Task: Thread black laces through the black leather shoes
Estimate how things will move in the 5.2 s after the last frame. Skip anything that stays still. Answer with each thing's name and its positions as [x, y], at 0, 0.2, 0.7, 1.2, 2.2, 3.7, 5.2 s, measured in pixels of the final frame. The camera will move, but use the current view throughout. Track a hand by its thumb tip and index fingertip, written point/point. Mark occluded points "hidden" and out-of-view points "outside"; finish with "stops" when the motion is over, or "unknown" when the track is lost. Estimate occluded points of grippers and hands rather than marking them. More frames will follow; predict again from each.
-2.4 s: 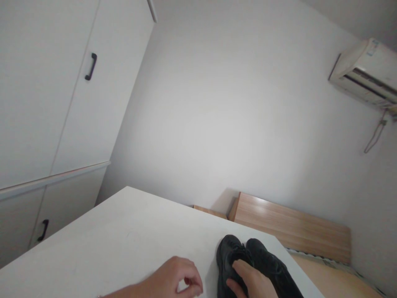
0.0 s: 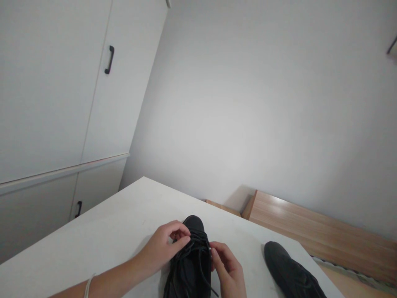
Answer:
left hand: [189, 237]/[190, 238] [191, 242]/[191, 245] [190, 248]/[188, 252] [190, 251]/[186, 252] [190, 251]/[181, 252] [187, 247]/[186, 250] [185, 217]/[180, 229]
right hand: [212, 249]/[208, 248] [211, 247]/[207, 249] [212, 250]/[207, 261] [210, 251]/[207, 260] [212, 252]/[209, 260] [209, 251]/[206, 259] [227, 242]/[217, 253]

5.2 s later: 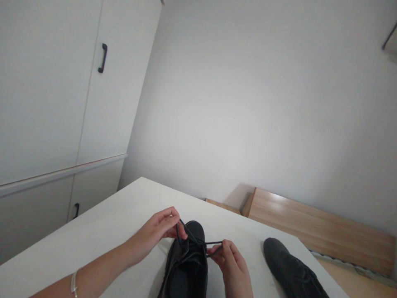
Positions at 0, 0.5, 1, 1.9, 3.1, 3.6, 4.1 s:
black shoelace: [197, 243] [203, 246] [200, 252] [195, 245] [196, 241] [202, 241] [194, 240]
left hand: [182, 216]/[178, 228] [183, 222]/[179, 232] [183, 223]/[168, 261] [186, 239]/[184, 241] [187, 235]/[181, 242] [180, 221]/[176, 230] [177, 239]/[174, 245]
right hand: [226, 239]/[215, 251] [239, 238]/[233, 243] [228, 241]/[215, 245] [207, 248]/[206, 254] [215, 245]/[215, 243] [230, 239]/[232, 238] [209, 251]/[210, 254]

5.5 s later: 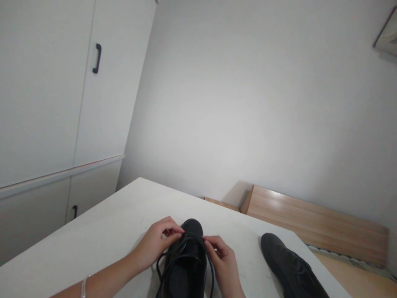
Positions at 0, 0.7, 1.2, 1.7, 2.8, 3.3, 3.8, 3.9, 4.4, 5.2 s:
black leather shoe: [185, 263] [185, 263] [185, 263] [185, 263] [180, 293] [181, 292] [180, 292] [181, 293] [190, 259] [147, 189]
black shoelace: [193, 236] [198, 233] [193, 238] [203, 220] [106, 253] [86, 260] stops
grey insole: hidden hidden hidden hidden hidden hidden [177, 261] [179, 252] [137, 221] [114, 269]
left hand: [182, 234]/[184, 236] [177, 221]/[175, 224] [173, 227]/[170, 233] [152, 191]/[150, 198] [118, 243]/[115, 249] outside/[163, 275] outside/[166, 280] outside/[166, 280] outside/[186, 291] [143, 209]/[131, 191]
right hand: [204, 241]/[200, 242] [220, 234]/[222, 235] [213, 245]/[212, 251] [269, 226]/[271, 228] [188, 293]/outside unknown

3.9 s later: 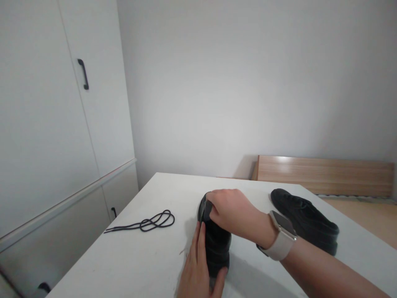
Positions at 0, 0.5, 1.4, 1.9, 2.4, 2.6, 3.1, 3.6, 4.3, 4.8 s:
black leather shoe: [215, 236] [216, 217] [169, 175] [158, 183] stops
black leather shoe: [305, 219] [305, 219] [305, 219] [305, 219] [305, 219] [305, 218] [281, 223] [260, 218] [234, 227] [218, 227]
grey insole: [206, 209] [171, 194] [167, 222] stops
black shoelace: hidden [301, 203] [301, 203] [301, 203] [301, 203] [301, 203] [301, 203] [301, 203] [225, 204] [215, 212]
left hand: [216, 267]/[202, 227] [219, 259]/[218, 234] [171, 189]/[157, 178] [157, 189]/[148, 181] [176, 199]/[179, 187] [178, 208]/[182, 197] [179, 210]/[185, 204] [185, 210]/[189, 209] [192, 215]/[199, 208] [215, 249]/[205, 207]
right hand: [219, 204]/[214, 209] [166, 226]/[163, 216] [241, 218]/[238, 224] [230, 205]/[227, 211] [279, 204]/[284, 201] [276, 208]/[277, 206] [258, 200]/[260, 202] [263, 200]/[264, 189] [238, 209]/[234, 205] [229, 220]/[225, 206]

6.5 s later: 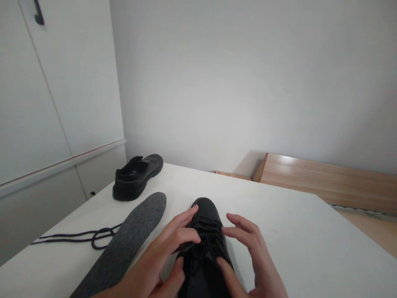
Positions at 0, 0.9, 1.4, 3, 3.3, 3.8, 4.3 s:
black leather shoe: [205, 252] [210, 244] stops
black shoelace: [207, 242] [225, 245] [213, 233] [218, 241] [209, 234] [210, 232] [213, 233]
left hand: [181, 258]/[202, 245] [193, 243]/[204, 249] [195, 232]/[197, 234] unknown
right hand: [228, 254]/[223, 233] [255, 244]/[253, 250] [227, 242]/[226, 246] [242, 225]/[237, 235] [223, 233]/[222, 235] [229, 235]/[226, 236] [231, 234]/[227, 228]

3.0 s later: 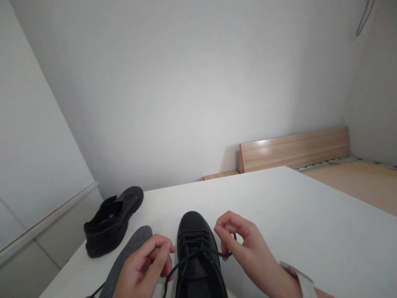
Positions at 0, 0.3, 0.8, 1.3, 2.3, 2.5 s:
black shoelace: [198, 252] [195, 248] [194, 246] [195, 246] [194, 241] [195, 240]
right hand: [214, 227]/[215, 237] [205, 241]/[205, 244] [211, 240]/[208, 242] [211, 238]/[206, 234] [208, 238]/[207, 231] [213, 230]/[212, 224]

